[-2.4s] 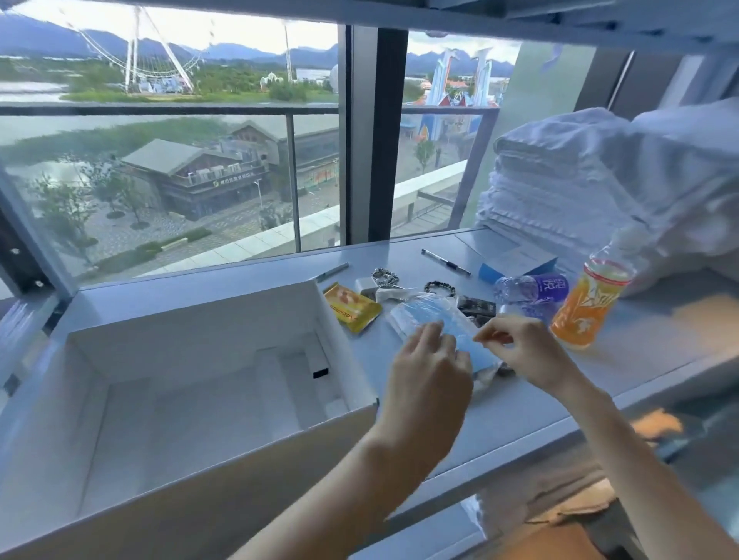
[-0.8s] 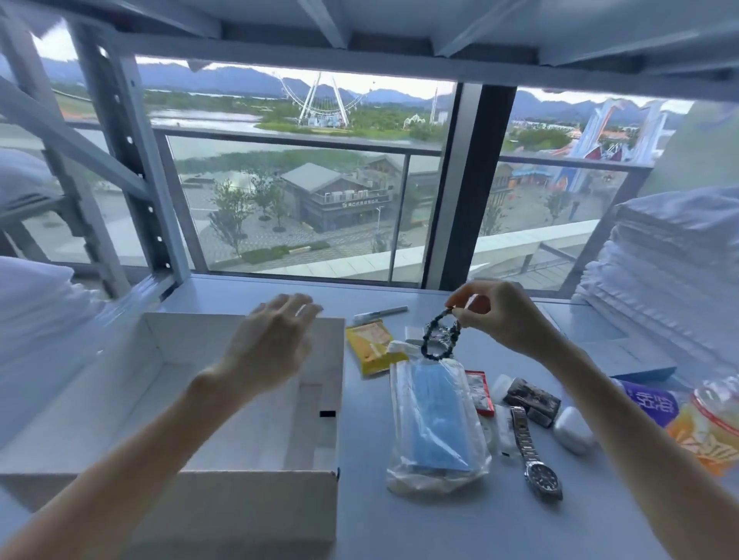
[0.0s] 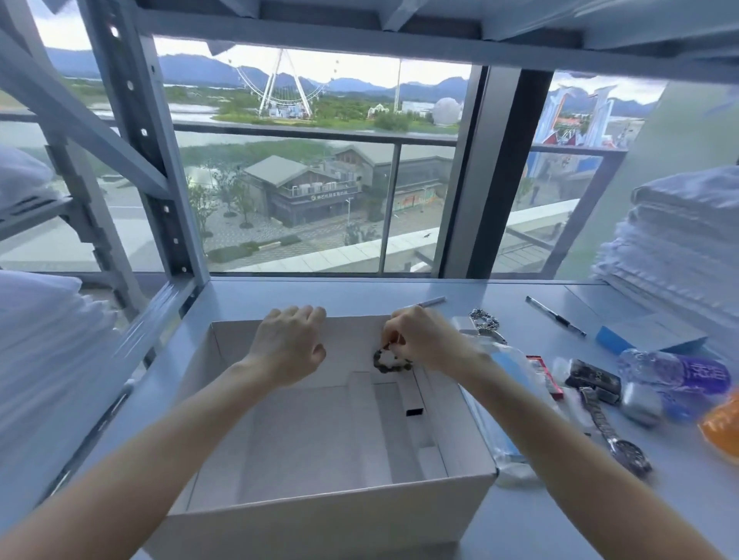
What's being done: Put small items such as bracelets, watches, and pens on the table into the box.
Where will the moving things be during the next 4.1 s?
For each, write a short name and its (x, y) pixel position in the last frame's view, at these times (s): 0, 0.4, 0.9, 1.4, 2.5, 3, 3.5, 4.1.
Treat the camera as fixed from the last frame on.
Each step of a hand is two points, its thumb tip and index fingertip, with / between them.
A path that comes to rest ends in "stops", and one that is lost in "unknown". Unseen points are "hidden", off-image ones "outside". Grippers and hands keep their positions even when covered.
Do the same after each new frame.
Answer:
dark beaded bracelet: (391, 360) (370, 368) (379, 380) (390, 403) stops
ornate silver bracelet: (484, 320) (484, 320) (484, 320) (484, 320) (484, 320) (483, 321) (500, 335) (428, 293)
left hand: (321, 341)/(319, 319) (322, 338)/(318, 318) (323, 340)/(320, 316) (322, 341)/(320, 316) (448, 325)/(439, 335) (444, 320)/(434, 336) (449, 318)/(438, 326) (357, 318)/(341, 327)
right hand: (398, 341)/(384, 346) (386, 347)/(382, 348) (400, 335)/(391, 342) (395, 365)/(377, 373) (514, 331)/(496, 333) (503, 331)/(487, 327) (514, 340)/(513, 338) (446, 291)/(445, 281)

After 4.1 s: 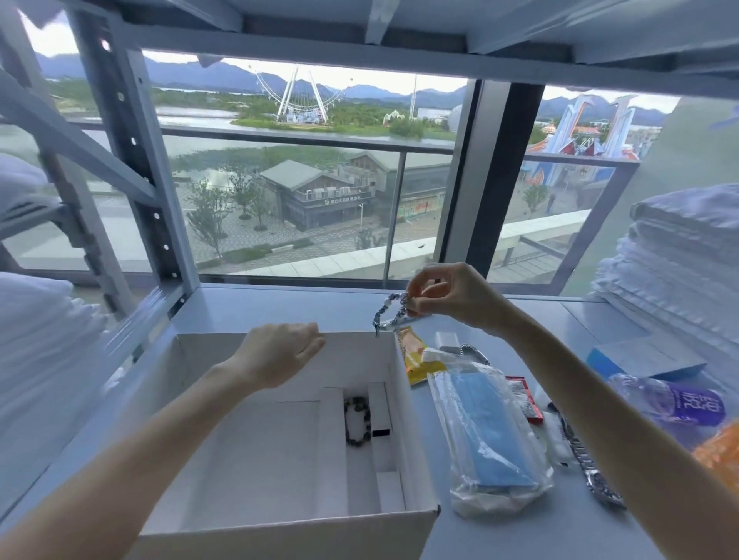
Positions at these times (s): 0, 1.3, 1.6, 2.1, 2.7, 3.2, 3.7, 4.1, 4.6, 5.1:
ornate silver bracelet: (393, 312) (354, 409) (354, 409) (354, 409) (354, 409) (354, 409) (354, 409) (354, 409) hidden hidden
silver chain bracelet: (473, 353) (473, 353) (473, 353) (473, 353) (469, 351) (472, 345) (431, 322) (353, 373) (353, 403) (349, 408)
left hand: (322, 334)/(308, 342) (315, 338)/(305, 336) (314, 340)/(303, 335) (399, 334)/(382, 335) (400, 334)/(382, 336) (404, 334)/(385, 338) (352, 349)/(347, 316) (310, 347)/(300, 328) (310, 348)/(300, 328) (305, 352)/(300, 328)
right hand: (409, 311)/(408, 301) (365, 365)/(352, 370) (355, 363)/(350, 362) (489, 364)/(485, 363) (480, 350)/(471, 350) (476, 336)/(472, 325) (439, 298)/(435, 292) (358, 346)/(348, 342) (360, 377)/(351, 374) (370, 371)/(340, 378)

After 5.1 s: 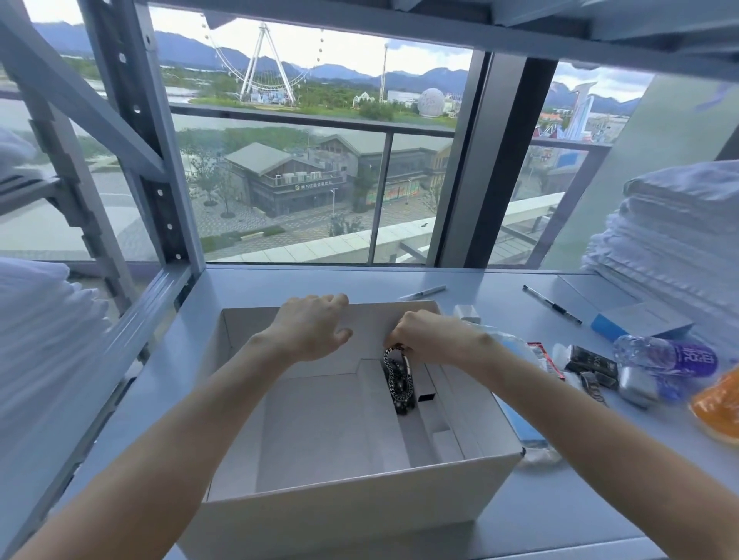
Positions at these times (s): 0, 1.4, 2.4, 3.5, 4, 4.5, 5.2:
silver chain bracelet: (397, 375) (399, 394) (399, 394) (399, 394) (399, 394) hidden hidden
steel wristwatch: (593, 389) hidden (618, 402) (445, 427) (421, 440) (418, 436) (419, 442)
left hand: (351, 323)/(341, 300) (472, 320)/(465, 299) (515, 364)/(512, 363) (345, 328)/(338, 298) stops
right hand: (415, 339)/(383, 347) (557, 378)/(543, 366) (614, 370)/(605, 358) (436, 383)/(428, 359) (408, 388)/(403, 365) (412, 383)/(396, 376) (407, 404)/(393, 380)

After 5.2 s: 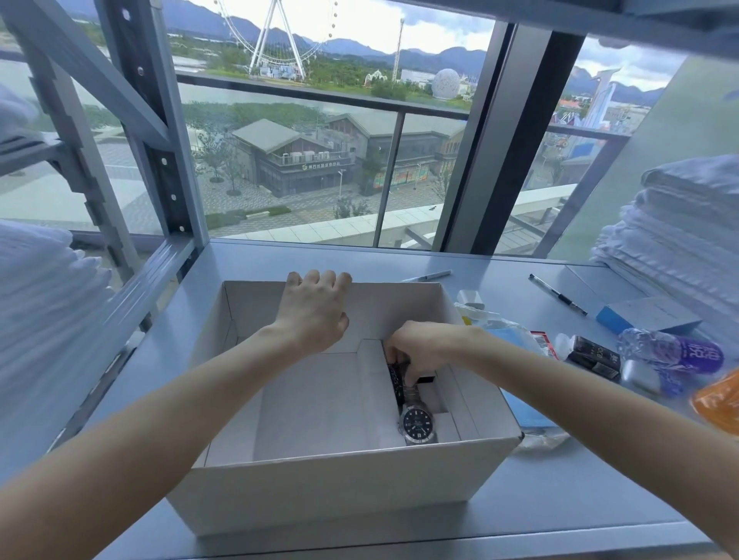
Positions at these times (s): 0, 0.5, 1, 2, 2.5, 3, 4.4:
steel wristwatch: (417, 423) (406, 391) (409, 380) stops
small white tube with barcode: (570, 388) (570, 388) (570, 388) (570, 388) (568, 390) (550, 341) (430, 385)
left hand: (343, 306)/(344, 277) (341, 306)/(344, 276) (342, 305)/(344, 276) (507, 314)/(493, 309) (525, 400)/(540, 386) (515, 378)/(516, 372) (365, 298)/(360, 267)
right hand: (407, 385)/(394, 361) (408, 325)/(389, 332) (405, 315)/(391, 314) (621, 372)/(605, 362) (586, 379)/(568, 372) (567, 334)/(555, 326) (443, 362)/(421, 361)

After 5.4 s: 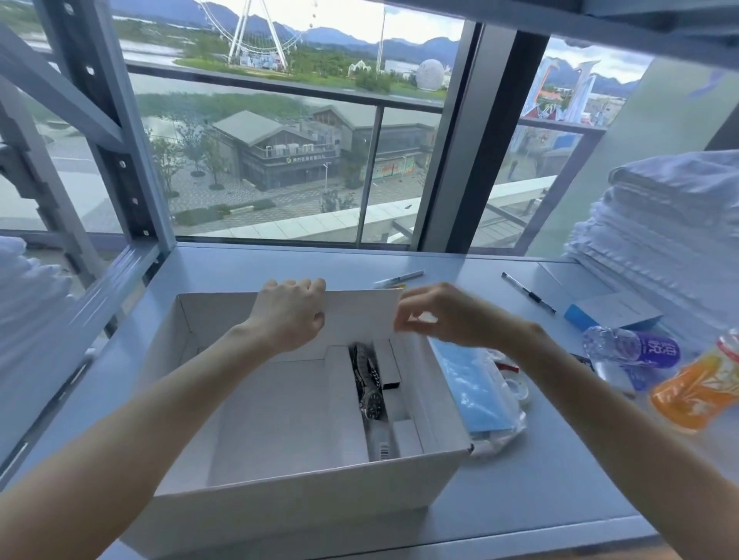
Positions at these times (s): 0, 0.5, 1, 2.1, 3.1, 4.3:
gray-capped pen: (398, 278) (398, 278) (398, 278) (395, 290) (387, 394) (378, 417)
white USB charger: (444, 301) (444, 301) (447, 309) hidden (452, 314) (452, 314)
left hand: (321, 302)/(315, 289) (324, 301)/(316, 288) (322, 304)/(316, 286) (317, 308)/(311, 292) (321, 311)/(319, 288) (420, 290)/(408, 302)
right hand: (401, 327)/(397, 330) (439, 306)/(431, 301) (443, 317)/(439, 316) (397, 289)/(391, 290) (360, 345)/(368, 321) (544, 306)/(538, 303)

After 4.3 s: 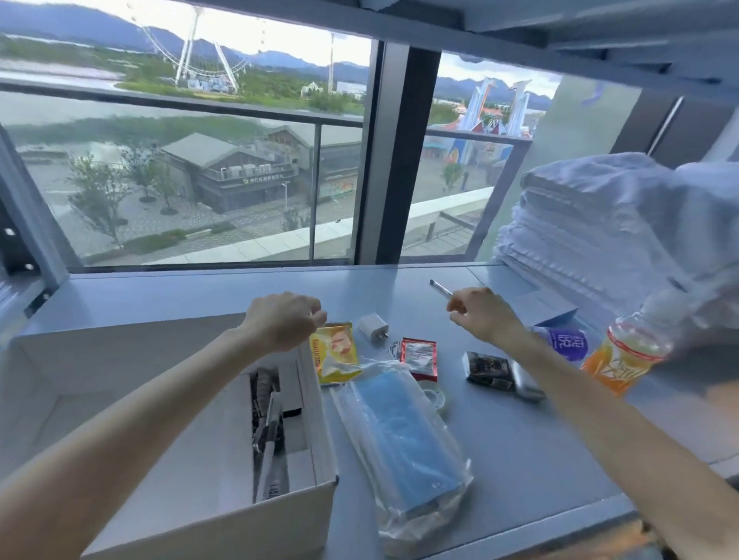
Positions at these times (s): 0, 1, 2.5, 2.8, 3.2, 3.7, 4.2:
black pen: (443, 290) (425, 295) (288, 438) stops
small coiled white cable: (395, 349) (395, 349) (395, 349) (395, 349) (395, 346) (404, 317) (251, 383)
left hand: (322, 307)/(312, 321) (319, 307)/(320, 321) (229, 316)/(218, 320) (296, 305)/(282, 317) (299, 313)/(286, 313) (215, 316)/(202, 326) (205, 316)/(190, 328)
right hand: (454, 312)/(450, 309) (447, 307)/(441, 299) (329, 341)/(326, 346) (426, 344)/(419, 346) (410, 345)/(392, 351) (416, 309)/(416, 304) (250, 351)/(260, 353)

